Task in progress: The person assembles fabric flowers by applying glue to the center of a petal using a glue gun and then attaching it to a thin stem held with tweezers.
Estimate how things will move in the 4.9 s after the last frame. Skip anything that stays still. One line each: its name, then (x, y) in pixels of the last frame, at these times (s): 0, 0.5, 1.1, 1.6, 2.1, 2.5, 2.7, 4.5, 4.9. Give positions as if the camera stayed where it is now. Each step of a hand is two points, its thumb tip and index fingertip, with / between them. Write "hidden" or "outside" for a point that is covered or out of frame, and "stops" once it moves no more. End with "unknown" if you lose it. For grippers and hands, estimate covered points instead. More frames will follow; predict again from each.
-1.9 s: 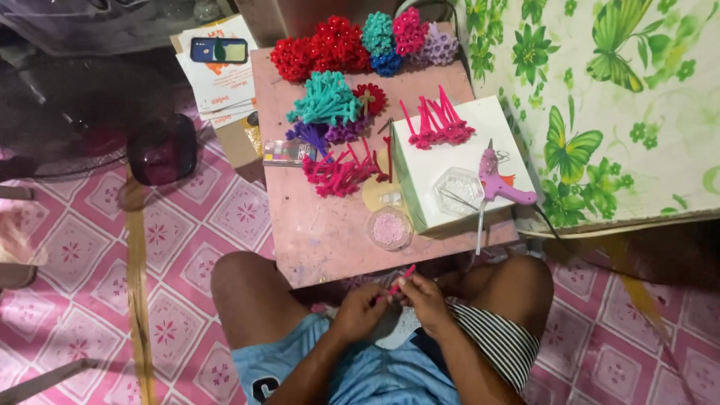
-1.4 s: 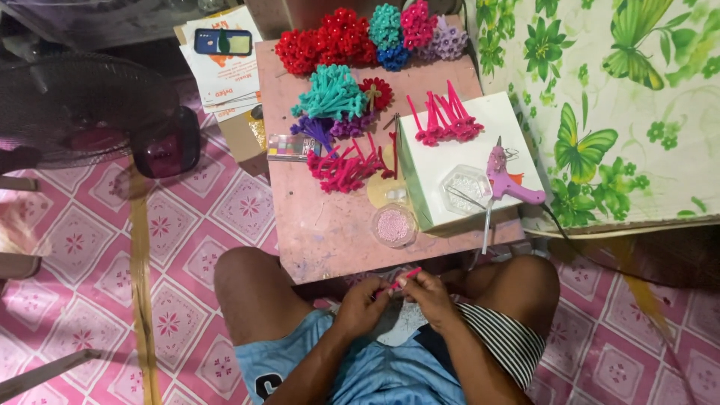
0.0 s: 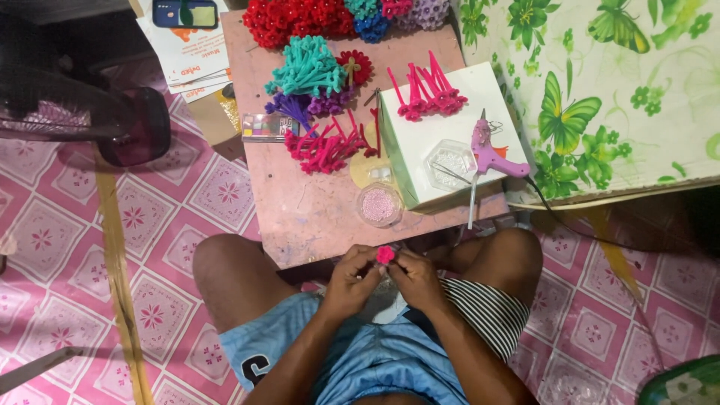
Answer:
pink fabric flower with stem: (385, 255) (389, 260) (377, 257) (345, 239) (344, 246) (345, 248) (345, 248) (346, 233) (356, 237)
pink hot glue gun: (488, 158) (488, 158) (488, 158) (488, 158) (488, 158) (488, 158) (488, 158) (455, 286) (462, 310)
left hand: (383, 269)/(386, 254) (386, 264)/(391, 258) (376, 260)/(378, 256) (346, 244)/(345, 246) (343, 250)/(346, 247) (346, 251)/(346, 247) (347, 251)/(347, 247) (346, 235)/(352, 230) (355, 238)/(360, 233)
right hand: (388, 261)/(379, 263) (391, 265)/(384, 270) (385, 266)/(375, 270) (385, 270)/(381, 268) (380, 283)/(377, 273) (380, 282)/(377, 272) (379, 283)/(377, 272) (454, 309)/(441, 299) (455, 331)/(446, 313)

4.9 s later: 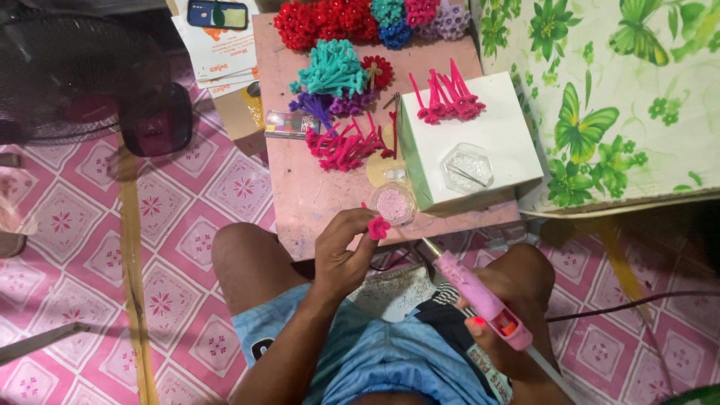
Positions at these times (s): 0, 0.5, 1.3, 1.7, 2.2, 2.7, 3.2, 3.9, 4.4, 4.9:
pink fabric flower with stem: (378, 228) (390, 231) (400, 235) (402, 240) (403, 243) (404, 244) (382, 265) (376, 262) (383, 233) (400, 230)
pink hot glue gun: (481, 299) (491, 312) (471, 298) (462, 292) (460, 290) (460, 289) (467, 283) (517, 238) (479, 259) (451, 281)
left hand: (377, 230)/(382, 225) (389, 232)/(393, 224) (401, 235)/(403, 228) (401, 241)/(405, 235) (400, 244)/(403, 237) (402, 246)/(404, 237) (374, 269)/(378, 259) (371, 264)/(371, 259) (383, 238)/(379, 240) (397, 230)/(399, 226)
right hand: (472, 320)/(462, 305) (487, 329)/(479, 303) (463, 315)/(468, 287) (456, 308)/(460, 288) (453, 305)/(459, 287) (456, 304)/(460, 285) (462, 296)/(463, 271) (489, 244)/(518, 243) (467, 277)/(471, 258) (448, 301)/(450, 279)

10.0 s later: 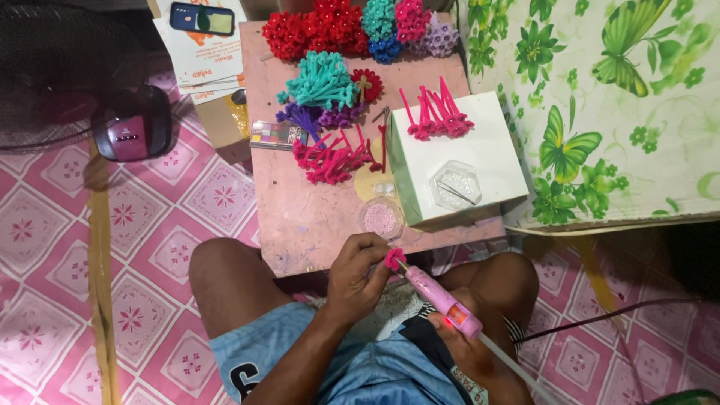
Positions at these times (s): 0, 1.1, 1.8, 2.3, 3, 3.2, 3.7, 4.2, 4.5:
pink fabric flower with stem: (394, 259) (395, 257) (336, 272) (328, 264) (333, 268) stops
pink hot glue gun: (443, 300) (441, 298) (537, 197) (496, 176) (499, 171) stops
metal tweezers: (457, 194) (457, 194) (457, 194) (457, 194) (457, 194) (462, 172) (468, 177) stops
left hand: (390, 257)/(395, 252) (391, 257)/(398, 252) (336, 273)/(337, 269) (326, 268)/(327, 263) (332, 271)/(334, 265) stops
right hand: (435, 316)/(443, 312) (436, 317)/(444, 305) (526, 209)/(527, 191) (504, 195)/(500, 177) (462, 181)/(465, 183) (460, 174)/(458, 172) stops

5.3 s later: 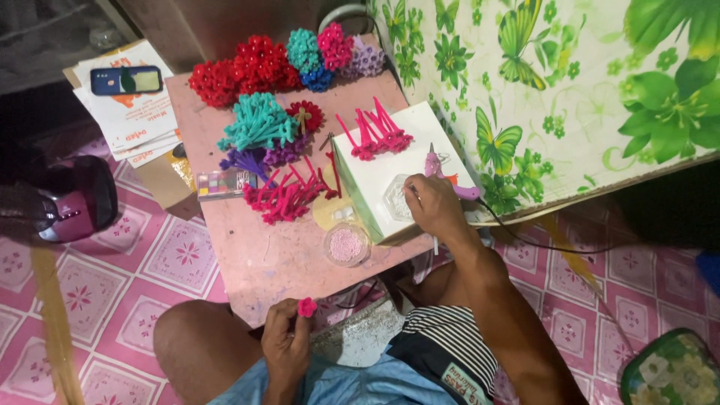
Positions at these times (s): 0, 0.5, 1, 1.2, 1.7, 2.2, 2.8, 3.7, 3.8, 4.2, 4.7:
pink fabric flower with stem: (306, 307) (306, 302) (305, 306) (311, 300) (356, 294) (360, 298) stops
metal tweezers: (409, 190) (407, 186) (412, 193) (420, 196) (400, 285) (395, 286) stops
left hand: (304, 307)/(306, 304) (303, 309)/(305, 304) (303, 310)/(305, 306) (311, 302)/(313, 299) (356, 294)/(357, 290) stops
right hand: (406, 186)/(407, 189) (403, 187)/(406, 190) (410, 187)/(408, 187) (424, 192)/(421, 193) (412, 278)/(404, 275) (402, 279)/(395, 278) (402, 280)/(394, 277) (405, 281)/(398, 278) (405, 281)/(398, 278) (407, 281)/(399, 277) (409, 286)/(400, 281)

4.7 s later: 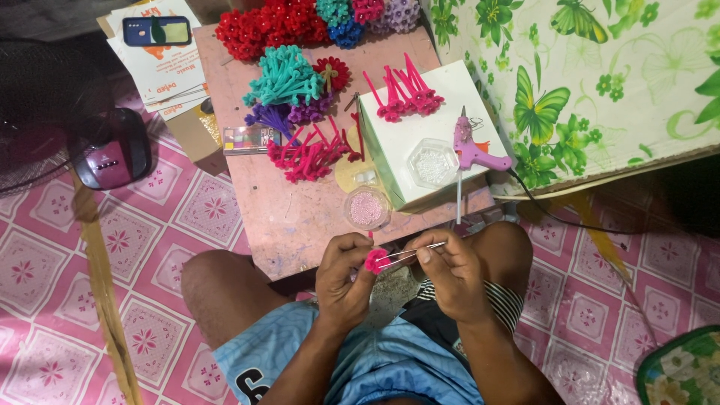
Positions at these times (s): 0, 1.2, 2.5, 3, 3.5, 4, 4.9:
pink fabric flower with stem: (377, 261) (377, 263) (367, 256) (361, 247) (360, 257) (269, 192) (330, 160)
metal tweezers: (412, 253) (410, 256) (405, 255) (453, 238) (410, 256) (426, 221) (452, 169)
left hand: (376, 258)/(379, 250) (379, 262)/(383, 251) (366, 256)/(371, 244) (360, 259)/(362, 236) (359, 262)/(361, 249) (271, 188)/(271, 189) (332, 162)/(326, 167)
right hand: (426, 252)/(417, 247) (424, 255)/(416, 248) (416, 256)/(409, 252) (462, 234)/(457, 234) (401, 261)/(393, 262) (507, 256)/(505, 258) (451, 170)/(452, 163)

